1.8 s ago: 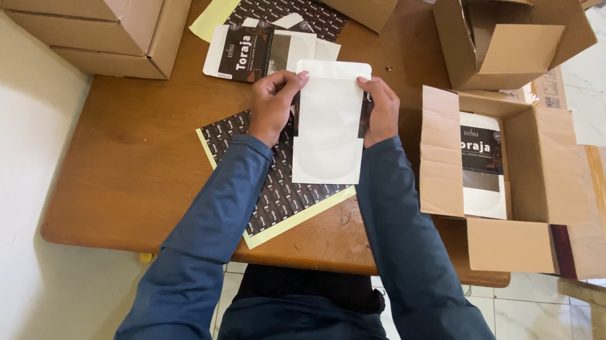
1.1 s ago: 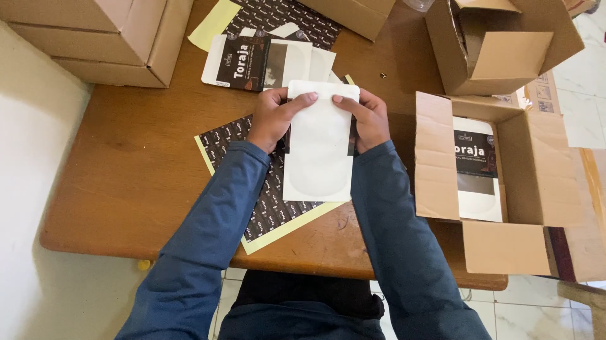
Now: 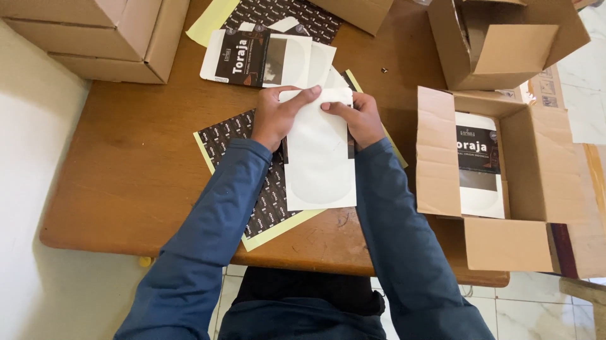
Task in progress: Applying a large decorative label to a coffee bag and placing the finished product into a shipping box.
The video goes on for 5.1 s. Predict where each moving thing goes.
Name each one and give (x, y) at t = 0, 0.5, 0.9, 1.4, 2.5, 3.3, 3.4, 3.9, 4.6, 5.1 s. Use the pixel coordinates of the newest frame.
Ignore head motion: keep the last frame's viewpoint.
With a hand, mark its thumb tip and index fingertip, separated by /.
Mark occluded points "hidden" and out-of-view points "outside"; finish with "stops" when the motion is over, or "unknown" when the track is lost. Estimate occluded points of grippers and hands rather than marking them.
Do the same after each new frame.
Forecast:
white coffee pouch with dark label: (319, 148) (319, 144) (320, 143) (323, 137) (324, 131) (322, 130) stops
left hand: (322, 89)/(313, 98) (329, 87)/(317, 97) (330, 94)/(318, 101) (323, 89)/(313, 98) (306, 81)/(295, 110) (308, 79)/(302, 106) (309, 70)/(308, 105) (318, 89)/(311, 101) (322, 86)/(313, 101) (325, 87)/(312, 101)
right hand: (321, 106)/(327, 106) (321, 102)/(326, 103) (324, 101)/(328, 101) (330, 95)/(333, 94) (337, 86)/(339, 90) (337, 84)/(339, 91) (340, 84)/(340, 90) (333, 84)/(335, 86) (324, 92)/(329, 96) (321, 91)/(328, 95)

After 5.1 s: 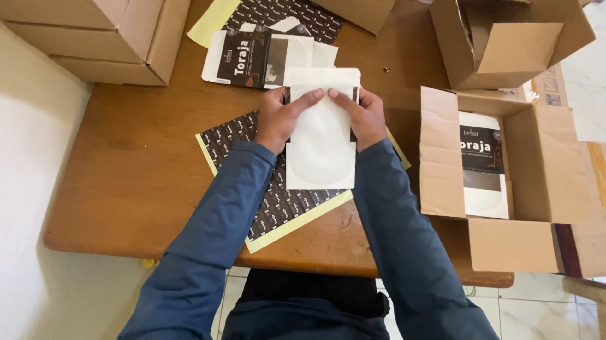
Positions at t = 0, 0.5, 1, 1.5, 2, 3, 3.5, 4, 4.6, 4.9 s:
white coffee pouch with dark label: (322, 128) (321, 121) (321, 115) (308, 99) (307, 98) (309, 100) (308, 98) (308, 98) (316, 99) (321, 103)
left hand: (327, 87)/(313, 101) (328, 83)/(311, 104) (329, 90)/(315, 100) (297, 73)/(293, 73) (296, 74)/(293, 74) (297, 74)/(294, 72) (297, 74)/(293, 72) (297, 73)/(293, 71) (303, 79)/(295, 92) (311, 81)/(290, 110)
right hand: (323, 91)/(330, 95) (330, 82)/(330, 93) (339, 76)/(332, 91) (331, 92)/(336, 99) (330, 96)/(336, 104) (332, 92)/(333, 101) (329, 100)/(333, 101) (326, 102)/(328, 96) (326, 96)/(325, 89) (337, 87)/(335, 93)

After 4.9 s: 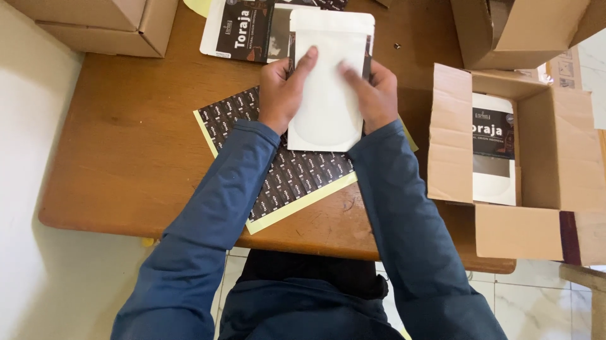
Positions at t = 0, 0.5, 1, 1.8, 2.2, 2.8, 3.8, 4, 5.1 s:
white coffee pouch with dark label: (328, 80) (330, 94) (334, 89) (331, 70) (337, 61) (338, 56) (339, 47) (338, 48) (333, 30)
left hand: (317, 55)/(294, 87) (318, 56)/(299, 82) (333, 73)/(330, 70) (320, 58)/(295, 86) (333, 77)/(326, 64) (334, 78)/(326, 66) (330, 69)/(312, 86) (321, 61)/(294, 88) (326, 69)/(321, 61)
right hand: (345, 63)/(342, 70) (345, 62)/(339, 71) (357, 56)/(348, 66) (354, 58)/(342, 64) (341, 69)/(343, 66) (367, 53)/(352, 53) (337, 70)/(342, 64) (337, 72)/(341, 63) (352, 60)/(340, 65)

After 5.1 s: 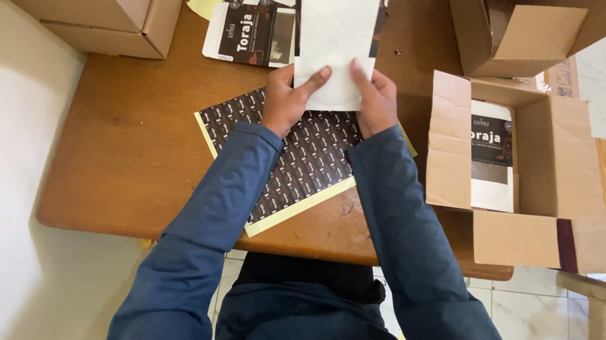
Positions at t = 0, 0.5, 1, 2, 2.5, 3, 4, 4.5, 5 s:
white coffee pouch with dark label: (336, 34) (333, 30) (333, 26) (332, 16) (352, 41) (332, 64) (333, 92) (337, 99) (329, 108)
left hand: (329, 72)/(323, 65) (306, 55)/(299, 75) (314, 60)/(304, 80) (328, 74)/(320, 68) (328, 86)/(321, 93) (297, 50)/(301, 48) (307, 54)/(309, 50) (308, 56)/(311, 53) (311, 56)/(315, 64)
right hand: (354, 64)/(342, 68) (356, 63)/(342, 64) (347, 69)/(342, 67) (344, 71)/(341, 73) (388, 54)/(377, 54) (363, 66)/(361, 72) (373, 59)/(367, 69) (380, 57)/(372, 66) (357, 69)/(357, 78)

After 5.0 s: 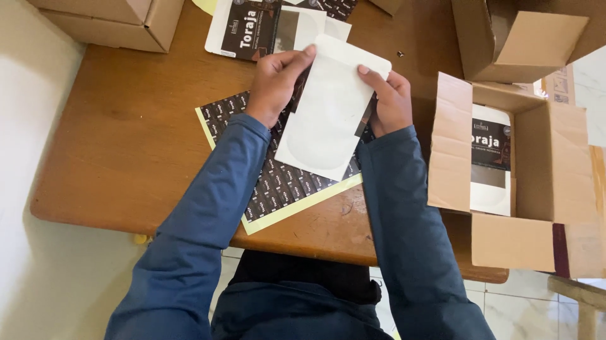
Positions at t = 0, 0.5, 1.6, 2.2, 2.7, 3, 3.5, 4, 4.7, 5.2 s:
white coffee pouch with dark label: (331, 107) (330, 105) (319, 141) (319, 141) (327, 130) (325, 130) (323, 128) (321, 131) (319, 130) (312, 137)
left hand: (316, 53)/(319, 62) (314, 54)/(318, 55) (334, 101)/(323, 109) (330, 105)/(326, 108) (329, 105)/(321, 111) (324, 105)/(323, 109) (322, 101)/(320, 102) (319, 104)/(321, 100) (311, 109)/(322, 96) (316, 113)/(322, 103)
right hand: (362, 68)/(360, 77) (363, 66)/(360, 78) (333, 91)/(342, 72) (340, 93)/(344, 67) (350, 84)/(355, 67) (352, 82)/(356, 67) (343, 90)/(353, 67) (350, 81)/(351, 64) (352, 79)/(352, 67) (352, 76)/(345, 71)

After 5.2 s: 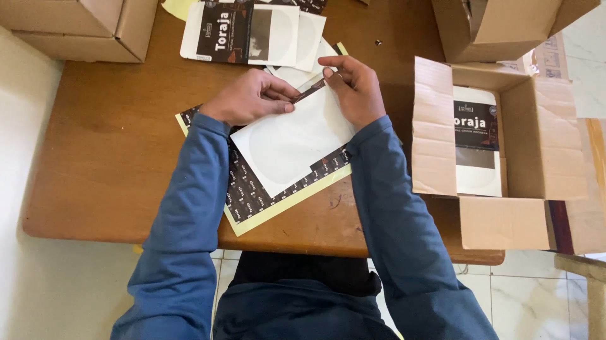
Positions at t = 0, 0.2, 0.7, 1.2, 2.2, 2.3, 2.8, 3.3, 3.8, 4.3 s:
white coffee pouch with dark label: (293, 134) (296, 132) (294, 119) (307, 78) (312, 91) (313, 91) (311, 91) (309, 81) (304, 74) (303, 74)
left hand: (294, 110)/(300, 99) (285, 118)/(300, 94) (290, 92)/(293, 82) (280, 72)/(279, 56) (291, 72)/(292, 54) (291, 72)/(292, 54) (290, 71)/(291, 52) (286, 63)/(284, 47) (280, 56)/(281, 42) (279, 56)/(281, 44)
right hand: (325, 69)/(319, 65) (326, 67)/(320, 64) (325, 63)/(332, 53) (351, 52)/(340, 56) (352, 51)/(349, 49) (352, 50)/(348, 51) (348, 52)/(348, 53) (342, 53)/(341, 62) (338, 58)/(336, 57) (334, 60)/(333, 63)

